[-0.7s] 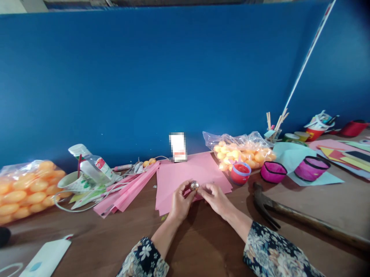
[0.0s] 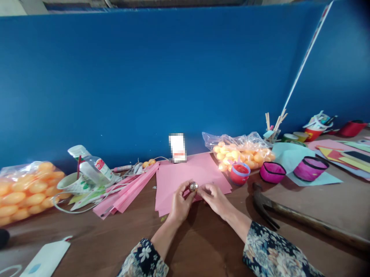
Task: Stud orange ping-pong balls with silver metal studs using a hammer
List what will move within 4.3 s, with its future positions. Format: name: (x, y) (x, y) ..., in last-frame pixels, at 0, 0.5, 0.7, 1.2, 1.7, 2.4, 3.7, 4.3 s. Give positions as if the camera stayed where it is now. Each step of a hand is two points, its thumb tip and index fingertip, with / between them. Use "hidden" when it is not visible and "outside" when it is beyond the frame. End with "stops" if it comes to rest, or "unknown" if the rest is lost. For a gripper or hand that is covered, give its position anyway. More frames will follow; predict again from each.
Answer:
left hand: (196, 191)/(193, 181) (195, 192)/(194, 181) (195, 192)/(194, 181) (196, 191)/(194, 180) (195, 189)/(194, 182) (197, 191)/(194, 180) (184, 183)/(186, 179) (191, 186)/(186, 179)
right hand: (199, 189)/(198, 194) (198, 189)/(198, 195) (198, 189)/(198, 195) (200, 186)/(198, 186) (199, 189)/(198, 187) (198, 194)/(198, 185) (217, 182)/(211, 178) (215, 185)/(213, 185)

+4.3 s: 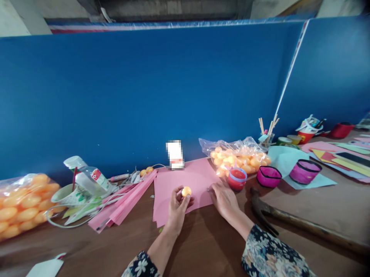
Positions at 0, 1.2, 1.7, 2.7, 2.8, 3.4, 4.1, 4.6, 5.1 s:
left hand: (189, 193)/(183, 187) (193, 197)/(189, 185) (190, 196)/(188, 186) (190, 195)/(188, 185) (189, 194)/(188, 185) (191, 195)/(188, 186) (192, 196)/(187, 186) stops
right hand: (212, 191)/(211, 192) (204, 191)/(201, 192) (201, 192)/(199, 192) (201, 194)/(199, 194) (201, 193)/(199, 194) (200, 193)/(199, 196) (198, 193)/(199, 193) (197, 195)/(197, 196) (197, 194)/(197, 196)

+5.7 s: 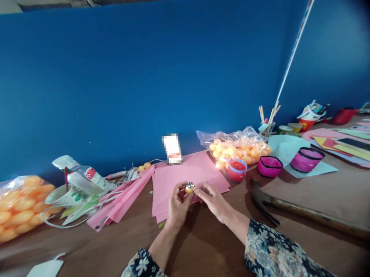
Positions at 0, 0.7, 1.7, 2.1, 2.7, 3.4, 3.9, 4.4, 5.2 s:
left hand: (194, 192)/(188, 183) (187, 190)/(186, 180) (178, 184)/(184, 182) (183, 187)/(184, 180) (187, 189)/(185, 180) (191, 191)/(186, 181) stops

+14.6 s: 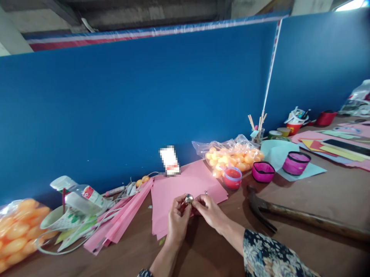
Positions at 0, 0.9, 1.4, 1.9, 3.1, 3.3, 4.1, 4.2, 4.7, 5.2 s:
left hand: (190, 204)/(186, 196) (191, 204)/(187, 196) (186, 201)/(186, 196) (183, 201)/(186, 194) (190, 205)/(188, 191) (188, 204)/(187, 191) (189, 203)/(189, 198) (189, 204)/(189, 197) (189, 204)/(190, 197) (187, 203)/(188, 199)
right hand: (193, 200)/(194, 206) (192, 201)/(194, 205) (191, 206)/(192, 196) (194, 203)/(192, 195) (195, 207)/(194, 200) (193, 205)/(194, 196) (192, 209)/(188, 199) stops

